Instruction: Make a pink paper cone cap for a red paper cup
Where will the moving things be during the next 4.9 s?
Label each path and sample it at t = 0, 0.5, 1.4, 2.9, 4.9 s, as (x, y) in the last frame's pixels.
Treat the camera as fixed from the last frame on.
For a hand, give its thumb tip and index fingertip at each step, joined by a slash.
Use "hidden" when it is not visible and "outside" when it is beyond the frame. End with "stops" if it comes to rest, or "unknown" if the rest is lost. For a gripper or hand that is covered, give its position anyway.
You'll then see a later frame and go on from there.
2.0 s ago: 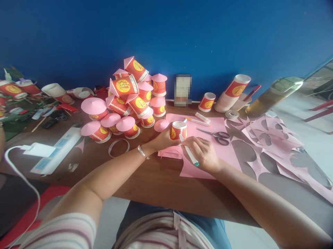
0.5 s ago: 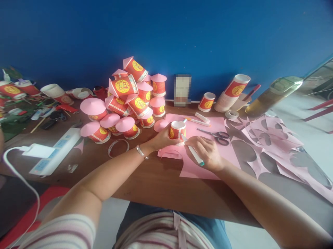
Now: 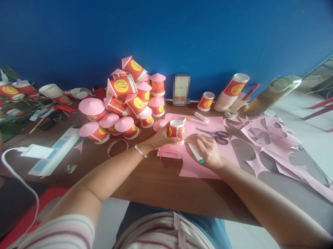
white pen-like tool with teal end: (195, 153) (195, 152) (193, 154) (193, 155) (188, 156)

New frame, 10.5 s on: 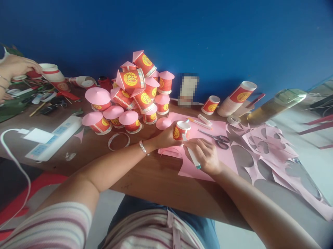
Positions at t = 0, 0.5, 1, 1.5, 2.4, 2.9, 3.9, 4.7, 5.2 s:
white pen-like tool with teal end: (193, 157) (193, 157) (195, 160) (195, 157) (194, 155) (199, 149) (198, 142) (193, 146) (199, 146)
left hand: (186, 143)/(186, 127) (186, 142)/(186, 126) (185, 140)/(186, 132) (183, 139)/(187, 123) (184, 139)/(186, 126) (184, 139)/(186, 125) (181, 133)/(186, 122) (184, 142)/(186, 129) (186, 138)/(184, 125)
right hand: (188, 147)/(183, 145) (189, 147)/(184, 147) (188, 149)/(183, 149) (189, 147)/(185, 146) (190, 146)/(186, 145) (192, 143)/(189, 140) (191, 139)/(190, 132) (190, 143)/(185, 138) (190, 139)/(185, 136)

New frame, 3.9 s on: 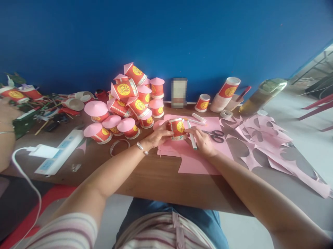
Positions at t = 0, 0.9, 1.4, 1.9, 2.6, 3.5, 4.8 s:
white pen-like tool with teal end: (193, 139) (188, 143) (193, 142) (199, 142) (191, 148) (190, 153) (190, 153)
left hand: (175, 133)/(180, 122) (179, 141)/(180, 129) (180, 137)/(179, 125) (181, 139)/(180, 127) stops
right hand: (186, 137)/(184, 131) (185, 141)/(180, 137) (184, 137)/(179, 135) (188, 134)/(185, 133) (183, 142)/(181, 141) (182, 145)/(178, 144) (185, 145)/(179, 145)

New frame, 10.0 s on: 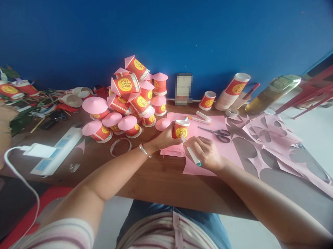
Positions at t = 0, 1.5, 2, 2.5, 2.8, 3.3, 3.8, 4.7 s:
white pen-like tool with teal end: (193, 155) (193, 154) (192, 155) (194, 153) (195, 153) (197, 160) (200, 155) (206, 145)

